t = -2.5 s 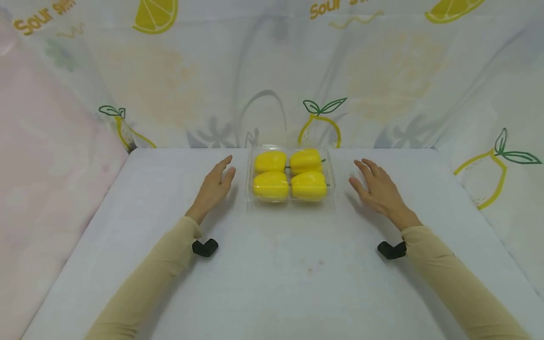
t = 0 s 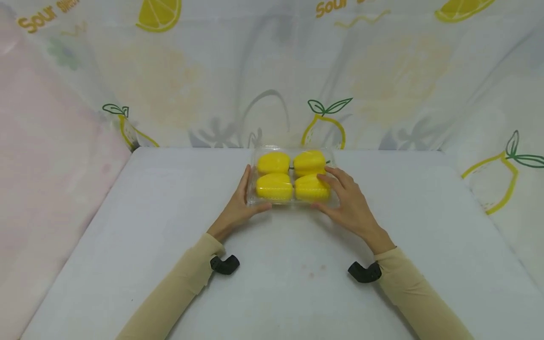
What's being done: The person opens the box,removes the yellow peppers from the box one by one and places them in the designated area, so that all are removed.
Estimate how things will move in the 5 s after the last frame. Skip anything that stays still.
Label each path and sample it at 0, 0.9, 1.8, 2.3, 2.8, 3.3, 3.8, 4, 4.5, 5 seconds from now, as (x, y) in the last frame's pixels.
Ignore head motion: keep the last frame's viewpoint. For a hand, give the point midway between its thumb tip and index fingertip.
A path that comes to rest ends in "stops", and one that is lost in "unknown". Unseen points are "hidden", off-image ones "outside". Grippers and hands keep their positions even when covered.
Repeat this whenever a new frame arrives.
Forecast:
right hand: (312, 193) (314, 192) (318, 188) (321, 188) stops

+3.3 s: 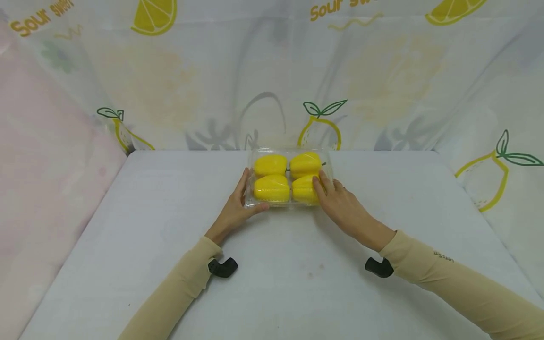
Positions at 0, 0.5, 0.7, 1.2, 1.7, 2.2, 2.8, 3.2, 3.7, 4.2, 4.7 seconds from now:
clear plastic clamshell box: (290, 177) (290, 177) (290, 177) (291, 177) (291, 177) (293, 178) (294, 176) (294, 173) (294, 167) (294, 160) (293, 157)
right hand: (318, 190) (318, 190) (319, 189) (320, 190) (320, 192) (324, 190) (325, 185) (331, 168) (336, 142) (336, 125) (334, 122)

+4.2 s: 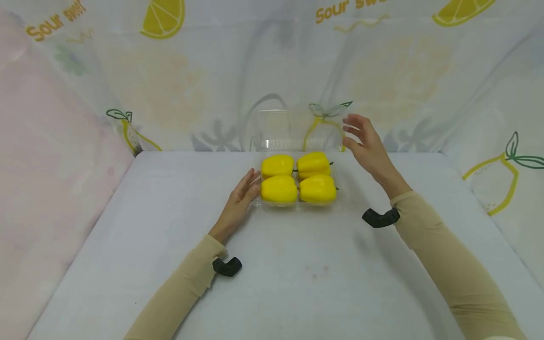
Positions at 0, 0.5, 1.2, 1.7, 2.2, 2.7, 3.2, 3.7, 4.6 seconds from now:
right hand: (341, 126) (339, 123) (336, 125) (334, 127) (335, 128) (334, 140) (329, 162) (326, 183) (324, 188)

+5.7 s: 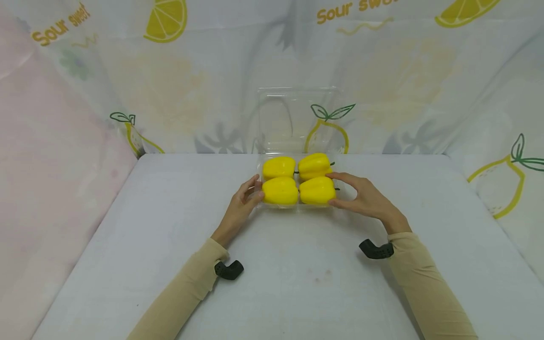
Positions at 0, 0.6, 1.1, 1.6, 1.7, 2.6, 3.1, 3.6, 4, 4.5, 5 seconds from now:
yellow bell pepper: (317, 191) (317, 191) (317, 190) (317, 189) (317, 189) (316, 189) (316, 187) (316, 186) (319, 187) (323, 184) (329, 179)
right hand: (324, 191) (324, 192) (324, 190) (324, 187) (324, 187) (325, 189) (325, 186) (324, 183) (325, 181) (330, 177) (335, 173)

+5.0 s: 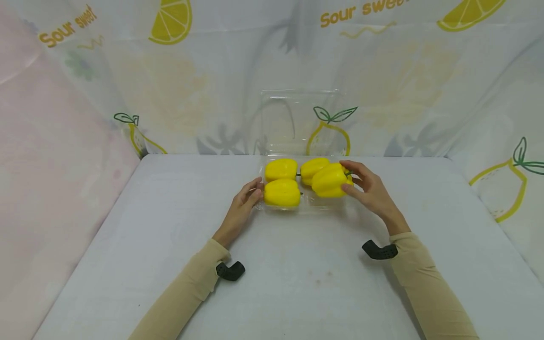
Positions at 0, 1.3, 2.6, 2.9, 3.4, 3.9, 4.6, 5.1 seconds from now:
yellow bell pepper: (332, 180) (346, 176) (360, 173) (363, 173) (363, 174) (362, 172) (359, 167) (358, 166)
right hand: (338, 175) (352, 167) (369, 161) (372, 163) (370, 162) (365, 158) (363, 152) (361, 150)

